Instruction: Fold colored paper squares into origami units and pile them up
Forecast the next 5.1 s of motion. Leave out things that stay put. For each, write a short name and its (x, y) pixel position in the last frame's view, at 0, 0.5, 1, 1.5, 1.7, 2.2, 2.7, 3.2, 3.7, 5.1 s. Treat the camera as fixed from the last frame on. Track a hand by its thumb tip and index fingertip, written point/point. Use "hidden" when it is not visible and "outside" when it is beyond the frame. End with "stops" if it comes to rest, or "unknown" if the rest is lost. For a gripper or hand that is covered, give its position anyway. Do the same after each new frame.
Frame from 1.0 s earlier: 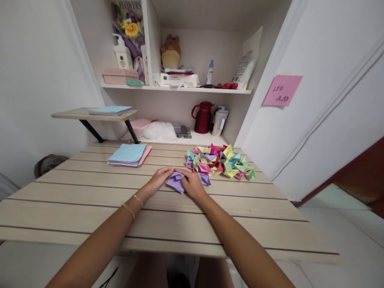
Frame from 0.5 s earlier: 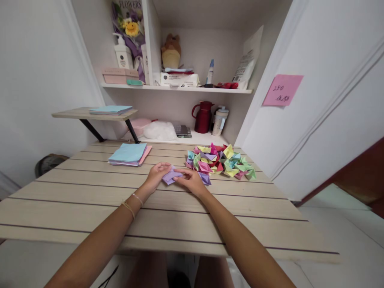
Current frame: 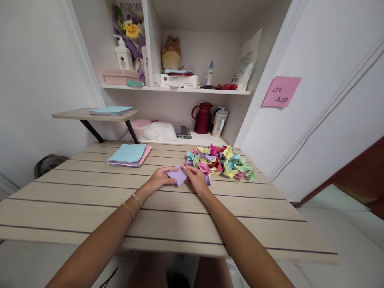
purple origami paper: (178, 176) (173, 176) (178, 174) (178, 167) (179, 168) (180, 166) (179, 170) (177, 173) stops
left hand: (177, 182)/(179, 170) (173, 170)/(173, 171) (174, 172)/(174, 169) (174, 172)/(174, 163) (177, 176)/(177, 166) (177, 173)/(179, 171) (176, 172)/(177, 174) (173, 171)/(173, 169) (175, 174)/(172, 168) (175, 171)/(175, 172)
right hand: (184, 169)/(181, 168) (178, 175)/(177, 171) (185, 169)/(187, 165) (183, 170)/(181, 172) (184, 169)/(184, 172) (185, 168)/(184, 171) (184, 170)/(188, 168) (181, 171)/(181, 170) (179, 175)/(179, 168) (180, 174)/(176, 175)

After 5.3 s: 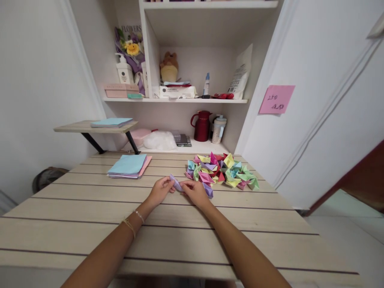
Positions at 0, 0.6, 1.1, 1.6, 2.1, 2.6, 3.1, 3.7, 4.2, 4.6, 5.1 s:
purple origami paper: (176, 184) (177, 185) (176, 187) (178, 187) (183, 187) (184, 184) (181, 181) (181, 187) (178, 185) (176, 181) (178, 175)
left hand: (176, 183)/(176, 183) (179, 187)/(178, 185) (176, 188)/(176, 177) (181, 189)/(182, 186) (180, 186)/(182, 179) (179, 189)/(184, 182) (178, 185)/(179, 180) (179, 185)/(178, 186) (177, 183)/(176, 177) (173, 180)/(171, 178) (177, 184)/(176, 182)
right hand: (181, 185)/(177, 185) (181, 189)/(178, 189) (181, 187)/(179, 186) (183, 187)/(179, 182) (185, 184)/(181, 177) (184, 184)/(185, 168) (185, 184)/(182, 175) (184, 180)/(183, 184) (183, 181)/(184, 179) (176, 191)/(177, 185) (183, 180)/(180, 175)

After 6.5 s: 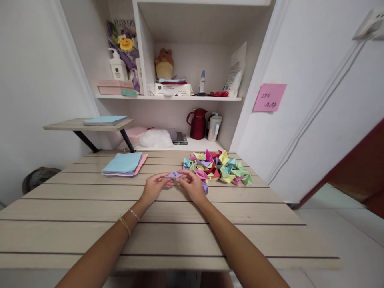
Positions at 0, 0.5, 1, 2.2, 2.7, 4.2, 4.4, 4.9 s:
purple origami paper: (175, 175) (174, 176) (174, 177) (175, 181) (175, 184) (173, 188) (174, 186) (175, 182)
left hand: (170, 180)/(171, 174) (171, 180)/(171, 176) (170, 179)/(170, 181) (172, 181)/(171, 180) (172, 181)/(176, 181) (174, 188)/(177, 186) (173, 183)/(172, 180) (176, 186)/(177, 179)
right hand: (178, 181)/(178, 174) (179, 180)/(177, 176) (180, 177)/(177, 178) (178, 183)/(176, 172) (180, 183)/(173, 178) (178, 186)/(176, 185) (179, 185)/(177, 185) (179, 184)/(180, 183)

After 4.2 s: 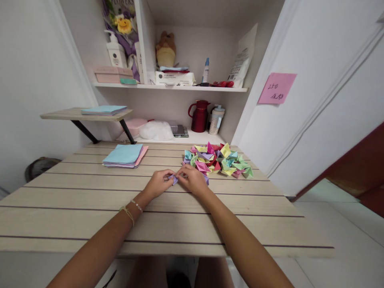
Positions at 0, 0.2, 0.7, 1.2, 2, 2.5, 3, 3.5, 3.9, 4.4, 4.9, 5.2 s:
purple origami paper: (174, 179) (174, 178) (175, 174) (174, 176) (173, 170) (172, 168) (186, 155) (222, 146) (212, 144) stops
light blue origami paper: (124, 154) (124, 154) (124, 154) (124, 154) (124, 154) (124, 154) (124, 154) (124, 154) (124, 154) (169, 151) (177, 166) (175, 165)
left hand: (175, 180)/(177, 177) (173, 175)/(173, 172) (176, 178)/(178, 171) (177, 180)/(179, 169) (172, 170)/(172, 168) (167, 166)/(170, 162) (146, 160)/(145, 152) (135, 163)/(135, 163) (133, 161)/(130, 162) (162, 166)/(160, 166) (167, 173)/(163, 157) (167, 174)/(161, 155)
right hand: (178, 178)/(177, 177) (180, 177)/(178, 177) (179, 175)/(181, 175) (178, 178)/(178, 175) (178, 173)/(179, 172) (182, 171)/(180, 169) (196, 162)/(192, 160) (227, 154)/(227, 152) (225, 154)/(228, 148) (187, 172)/(191, 151) (189, 171)/(185, 162) (190, 172)/(185, 158)

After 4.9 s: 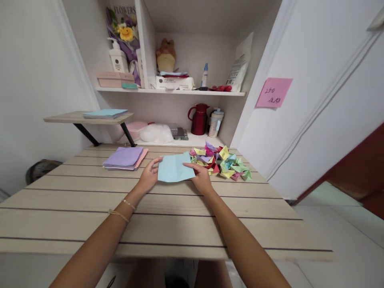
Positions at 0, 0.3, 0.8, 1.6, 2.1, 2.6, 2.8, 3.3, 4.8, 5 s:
light blue origami paper: (175, 168) (174, 167) (173, 165) (166, 163) (167, 165) (167, 165) (169, 167) (162, 159) (173, 171) (174, 171)
left hand: (166, 175)/(163, 159) (166, 177)/(161, 157) (167, 176)/(168, 173) (161, 165)/(162, 164) (172, 177)/(169, 173) (171, 175)/(171, 171) (171, 176)/(170, 177) (153, 161)/(162, 166) (170, 173)/(169, 168) (171, 174)/(169, 166)
right hand: (188, 173)/(184, 164) (189, 174)/(184, 161) (184, 175)/(182, 172) (174, 185)/(172, 169) (181, 171)/(182, 171) (175, 178)/(175, 177) (173, 182)/(173, 180) (176, 178)/(176, 174) stops

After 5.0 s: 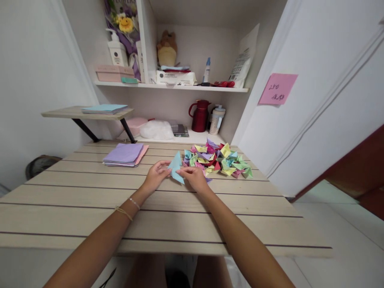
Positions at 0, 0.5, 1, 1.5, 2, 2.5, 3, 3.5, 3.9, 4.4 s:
light blue origami paper: (176, 168) (174, 170) (172, 174) (173, 178) (173, 177) (175, 180) (170, 173) (171, 178) (175, 175) (176, 174)
left hand: (172, 171)/(170, 163) (169, 167)/(175, 169) (167, 165)/(176, 166) (170, 170)/(178, 169) (166, 165)/(178, 165) (173, 172)/(174, 165) (168, 169)/(167, 166) (171, 171)/(172, 167) (174, 176)/(174, 167) (173, 172)/(170, 167)
right hand: (178, 172)/(178, 173) (176, 176)/(180, 177) (174, 178)/(178, 179) (172, 181)/(177, 181) (177, 177)/(180, 161) (184, 176)/(174, 172) (174, 183)/(173, 171) (176, 176)/(174, 172) (178, 173)/(178, 171) (183, 168)/(184, 163)

